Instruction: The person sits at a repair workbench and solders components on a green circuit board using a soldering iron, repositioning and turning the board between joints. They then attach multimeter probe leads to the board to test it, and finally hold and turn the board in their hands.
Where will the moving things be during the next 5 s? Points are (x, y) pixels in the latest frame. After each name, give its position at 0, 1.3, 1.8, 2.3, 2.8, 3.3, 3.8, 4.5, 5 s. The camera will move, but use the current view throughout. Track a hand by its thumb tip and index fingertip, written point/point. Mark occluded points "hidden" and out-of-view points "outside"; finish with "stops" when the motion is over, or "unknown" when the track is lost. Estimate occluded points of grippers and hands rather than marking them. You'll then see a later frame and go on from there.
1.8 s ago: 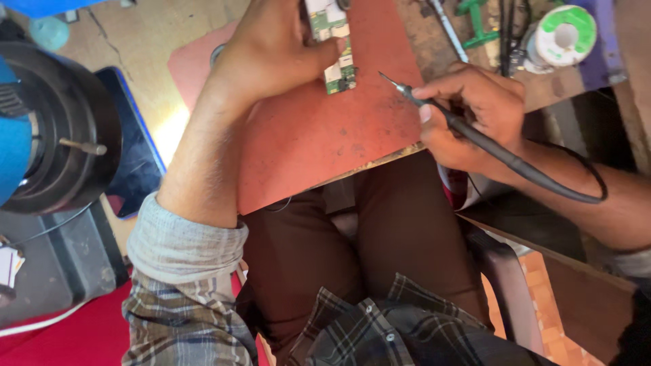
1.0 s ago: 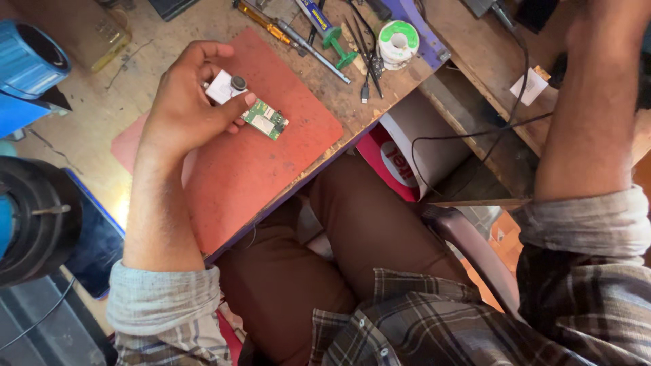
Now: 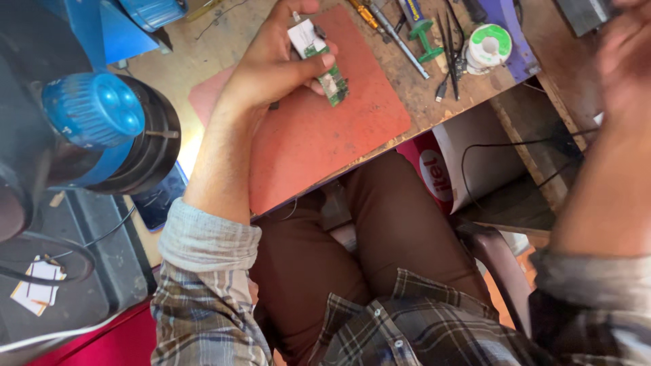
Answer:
green circuit board: (319, 61) (313, 148) (315, 148) (317, 147) (318, 158) stops
black USB cable: (448, 76) (358, 122) (353, 119) (349, 121) (376, 114) stops
red multimeter probe with lead: hidden hidden hidden hidden hidden (72, 362) outside (324, 331) (318, 290)
black multimeter probe with lead: hidden hidden hidden hidden hidden (66, 361) outside (327, 339) (348, 289)
left hand: (331, 60)/(320, 8) (332, 153)/(318, 132) (332, 153)/(319, 129) (334, 155)/(320, 130) (219, 240)/(204, 239) (86, 336)/(11, 358) outside outside (342, 262)/(325, 239)
right hand: outside (363, 124)/(358, 118) (356, 122)/(353, 115) (351, 124)/(346, 118) (406, 162)/(403, 154) (364, 243)/(358, 238) (324, 363)/(301, 342) (341, 310)/(331, 297) (358, 306)/(353, 272)

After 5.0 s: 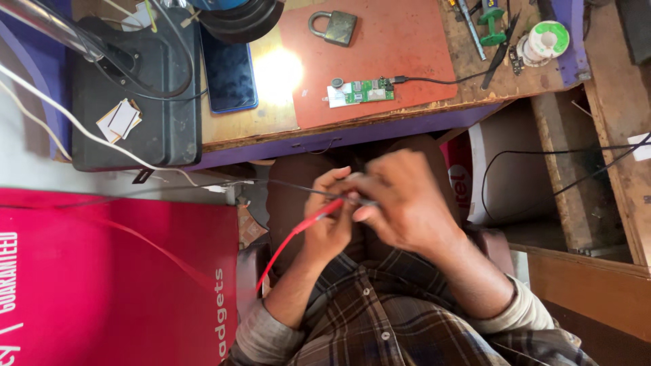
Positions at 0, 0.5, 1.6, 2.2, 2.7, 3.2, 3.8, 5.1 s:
red multimeter probe with lead: (325, 211) (324, 105) (341, 102) (341, 103) (341, 104) (344, 103) (349, 97) (349, 98)
black multimeter probe with lead: (356, 199) (412, 118) (398, 123) stops
left hand: (354, 195)/(346, 172) (351, 97)/(350, 87) (372, 94)/(368, 85) (373, 93)/(369, 87) (373, 93)/(368, 87) (366, 97)/(367, 85) (369, 91)/(371, 78) (371, 89)/(373, 77)
right hand: (360, 213)/(365, 189) (403, 131)/(416, 126) (399, 130)/(400, 114) (400, 130)/(402, 114) (398, 129)/(400, 114) (400, 127)/(400, 113) (400, 122)/(400, 110) (399, 122)/(399, 109)

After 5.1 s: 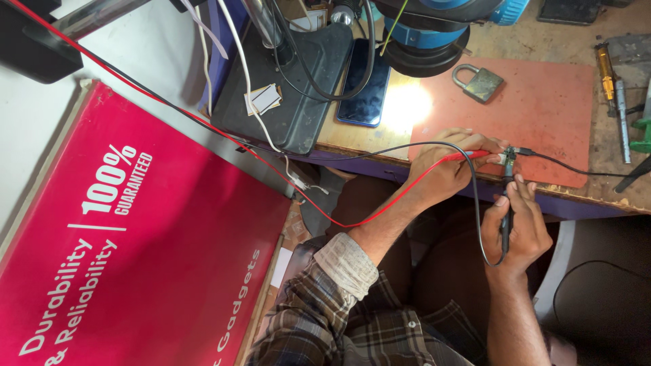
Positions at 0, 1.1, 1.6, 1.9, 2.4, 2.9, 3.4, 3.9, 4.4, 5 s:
red multimeter probe with lead: (467, 157) (460, 159) (459, 159) (460, 160) (468, 156) (467, 155) (459, 160) stops

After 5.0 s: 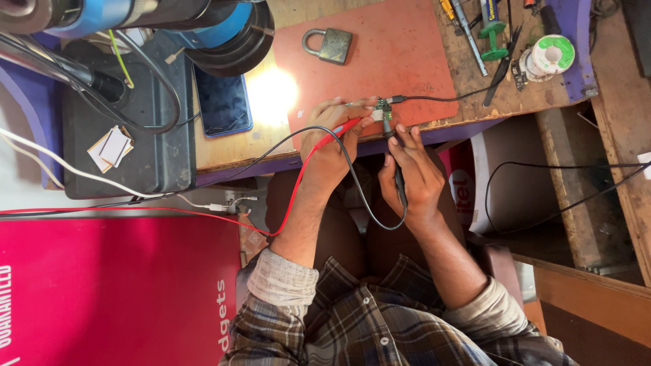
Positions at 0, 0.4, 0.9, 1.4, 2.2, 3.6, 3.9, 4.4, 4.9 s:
green circuit board: (374, 112) (374, 112) (374, 112) (374, 112) (374, 112) (311, 241) (321, 246) (342, 274) (345, 298)
black USB cable: (425, 99) (425, 99) (425, 99) (425, 99) (414, 99) (496, 98) (526, 94) stops
red multimeter probe with lead: (338, 133) (330, 133) (303, 197) (206, 246) (177, 274) hidden hidden hidden hidden
black multimeter probe with lead: (393, 149) (397, 151) (408, 187) (274, 255) hidden hidden hidden hidden hidden
left hand: (371, 117)/(367, 110) (364, 115)/(361, 109) (322, 184)/(320, 174) (204, 234)/(202, 221) (231, 269)/(225, 264) (299, 226)/(319, 235) (319, 242)/(331, 231) (339, 282)/(333, 230) (341, 309)/(331, 248)
right hand: (393, 152)/(393, 140) (393, 155)/(396, 137) (393, 194)/(400, 176) (323, 255)/(305, 229) (408, 110)/(406, 101) (479, 142)/(470, 120) (451, 179)/(446, 154) (433, 222)/(427, 212) (421, 228)/(413, 222)

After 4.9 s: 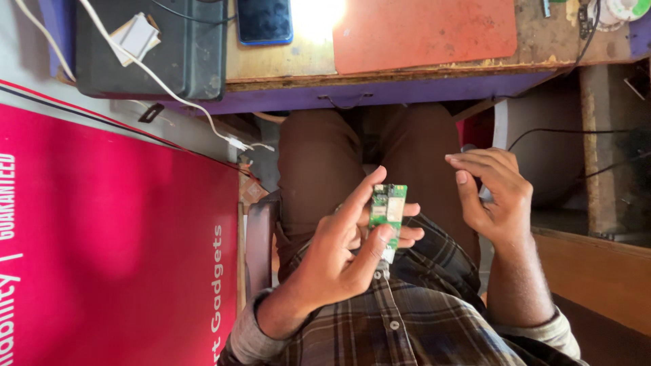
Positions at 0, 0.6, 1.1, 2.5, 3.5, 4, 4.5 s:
green circuit board: (386, 222) (413, 266) (418, 276) (406, 254) (389, 196) (370, 202) (336, 191)
left hand: (385, 229)/(380, 168) (402, 282)/(393, 199) (412, 300)/(399, 215) (398, 271)/(390, 199) (294, 180)/(294, 160) (257, 153)/(260, 152) (272, 135)/(276, 131)
right hand: (462, 169)/(456, 161) (445, 181)/(440, 173) (440, 186)/(438, 178) (436, 188)/(433, 180) (387, 191)/(381, 187) (360, 186)/(354, 195) (326, 174)/(325, 192)

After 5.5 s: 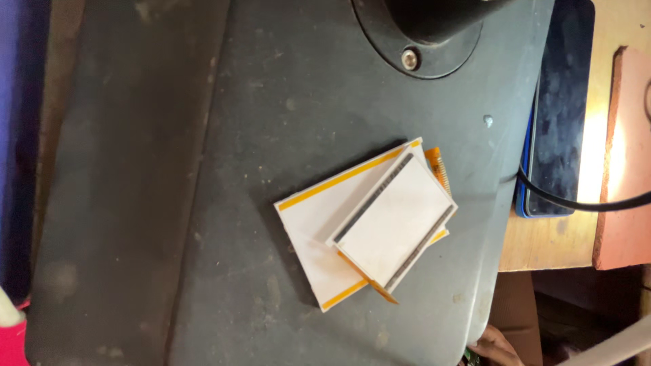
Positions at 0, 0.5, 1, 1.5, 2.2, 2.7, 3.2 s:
green circuit board: (470, 359) (470, 347) (485, 346) (610, 311) outside outside outside
left hand: (297, 194)/(297, 183) (286, 207)/(286, 191) outside/(245, 364) outside outside outside outside
right hand: (449, 322)/(429, 298) (460, 310)/(440, 315) (492, 338)/(480, 338) (623, 314)/(619, 302) outside outside outside

